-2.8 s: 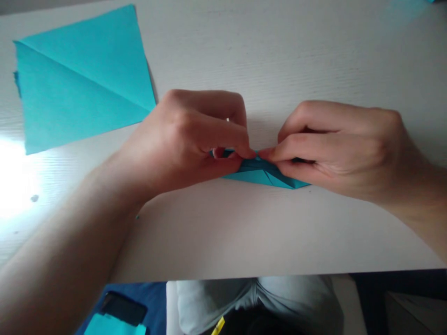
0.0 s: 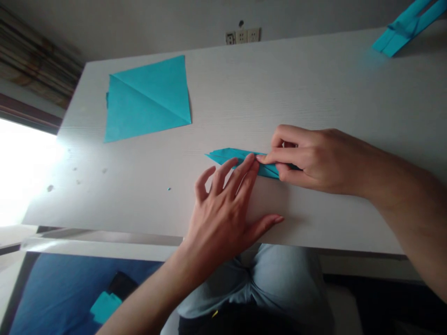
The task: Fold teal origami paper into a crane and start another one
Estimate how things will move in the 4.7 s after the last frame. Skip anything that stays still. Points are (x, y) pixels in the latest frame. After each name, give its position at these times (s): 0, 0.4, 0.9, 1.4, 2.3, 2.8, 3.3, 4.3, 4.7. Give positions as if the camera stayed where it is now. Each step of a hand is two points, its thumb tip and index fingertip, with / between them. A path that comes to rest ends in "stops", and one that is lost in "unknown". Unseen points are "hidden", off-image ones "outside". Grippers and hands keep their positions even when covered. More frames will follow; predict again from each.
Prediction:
partly folded teal origami crane: (260, 166) (260, 167) (260, 166) (263, 164) (267, 163) (260, 164) (263, 165) (276, 105) (278, 105)
left hand: (284, 219)/(264, 159) (286, 217)/(262, 162) (280, 210)/(257, 161) (278, 211)/(257, 163) (279, 217)/(258, 162) (253, 171)/(250, 155) (253, 166)/(253, 155) (277, 115)/(253, 125) (285, 140)/(257, 125)
right hand: (276, 161)/(261, 166) (277, 162)/(261, 164) (273, 160)/(254, 159) (286, 163)/(265, 153) (305, 171)/(288, 154) (260, 159)/(268, 153) (261, 149)/(269, 147) (256, 136)/(260, 90) (258, 142)/(284, 114)

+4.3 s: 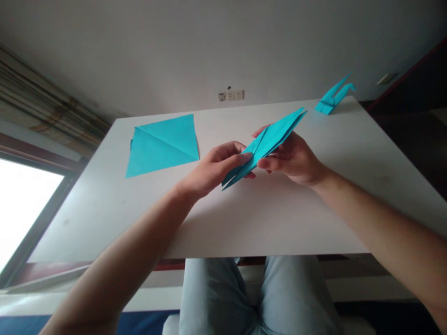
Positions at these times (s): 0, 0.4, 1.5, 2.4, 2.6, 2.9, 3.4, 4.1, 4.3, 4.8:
left hand: (261, 155)/(246, 161) (268, 170)/(249, 161) (263, 156)/(247, 154) (264, 163)/(250, 150) (263, 162)/(253, 151) (265, 154)/(247, 156) (262, 155)/(249, 155) (266, 152)/(244, 150) (265, 159)/(241, 148) (264, 154)/(243, 153)
right hand: (250, 168)/(249, 139) (252, 172)/(266, 153) (250, 162)/(255, 151) (248, 163)/(255, 157) (249, 161)/(256, 154) (249, 166)/(258, 156) (253, 165)/(276, 135) (252, 167)/(264, 153) (252, 166)/(264, 152) (246, 163)/(258, 154)

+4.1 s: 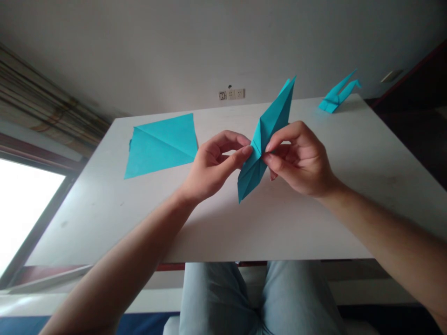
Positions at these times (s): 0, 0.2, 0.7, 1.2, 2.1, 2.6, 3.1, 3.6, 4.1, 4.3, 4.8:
partly folded teal origami crane: (261, 146) (261, 145) (259, 145) (260, 147) (259, 148) (253, 151) (252, 162) (247, 173) (246, 184) (249, 182) (251, 180)
left hand: (268, 153)/(246, 150) (267, 160)/(242, 148) (267, 155)/(244, 153) (272, 169)/(251, 155) (263, 162)/(242, 154) (266, 164)/(243, 160) (266, 168)/(242, 169) (254, 180)/(238, 179) (252, 178)/(241, 185) (250, 173)/(239, 182) (248, 172)/(239, 180)
right hand: (254, 168)/(266, 154) (253, 168)/(266, 152) (248, 164)/(260, 154) (253, 170)/(261, 159) (249, 169)/(260, 157) (245, 183)/(256, 152) (292, 127)/(275, 125) (269, 160)/(273, 148) (266, 174)/(275, 166) (262, 179)/(266, 159) (250, 174)/(260, 164)

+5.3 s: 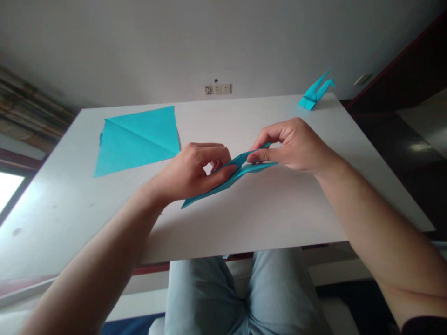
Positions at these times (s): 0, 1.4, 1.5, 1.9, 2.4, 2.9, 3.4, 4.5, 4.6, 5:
partly folded teal origami crane: (235, 173) (229, 175) (233, 168) (236, 161) (243, 153) (250, 141) (255, 118) (231, 162) (233, 157) (237, 139)
left hand: (232, 167)/(219, 177) (234, 162)/(228, 168) (234, 161)/(228, 163) (229, 157)/(230, 160) (223, 152)/(230, 145) (217, 138)/(221, 132) (211, 127)/(191, 114) (233, 141)/(213, 134) (238, 147)/(212, 129) (241, 153)/(220, 150)
right hand: (236, 166)/(252, 158) (237, 164)/(248, 158) (241, 156)/(253, 153) (248, 161)/(257, 153) (245, 156)/(257, 152) (256, 139)/(261, 142) (253, 123)/(265, 130) (228, 166)/(239, 166) (228, 165)/(239, 162) (231, 147)/(242, 146)

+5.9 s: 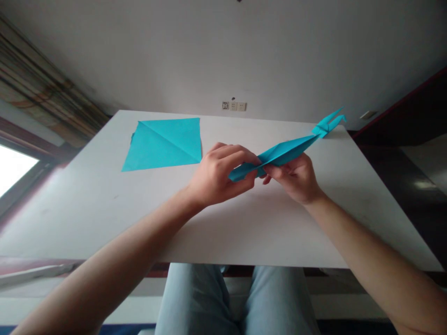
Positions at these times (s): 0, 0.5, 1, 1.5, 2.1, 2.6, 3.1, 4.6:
partly folded teal origami crane: (267, 161) (266, 160) (263, 158) (259, 161) (258, 163) (267, 159) (272, 161) (261, 169)
left hand: (254, 175)/(259, 169) (257, 161)/(244, 153) (253, 162)/(245, 159) (250, 159)/(239, 158) (258, 159)/(241, 153) (252, 152)/(241, 152) (259, 157)/(241, 157) (265, 154)/(255, 160)
right hand: (254, 173)/(263, 170) (267, 156)/(278, 153) (279, 150)/(280, 152) (270, 158)/(271, 163) (265, 165)/(273, 169) (272, 158)/(279, 164) (269, 160)/(275, 165) (263, 163)/(268, 157)

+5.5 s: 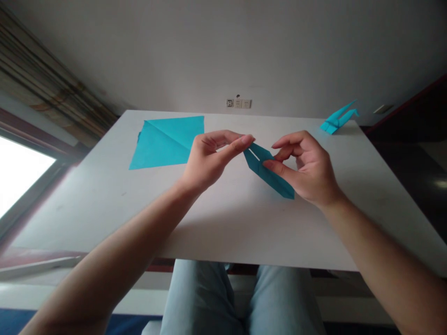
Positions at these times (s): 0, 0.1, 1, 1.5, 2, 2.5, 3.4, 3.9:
partly folded teal origami crane: (266, 168) (265, 168) (269, 151) (267, 151) (270, 151) (265, 151) (259, 170) (258, 175)
left hand: (260, 136)/(250, 146) (254, 128)/(248, 139) (282, 184)/(256, 161) (277, 164)/(258, 164) (274, 162)/(256, 161) (270, 156)/(247, 148) (269, 153)/(249, 165) (255, 131)/(240, 143)
right hand: (261, 164)/(271, 150) (260, 165)/(270, 150) (272, 149)/(283, 143) (266, 152)/(283, 145) (261, 157)/(273, 155) (253, 166)/(261, 158) (248, 175)/(269, 177) (249, 175)/(266, 178)

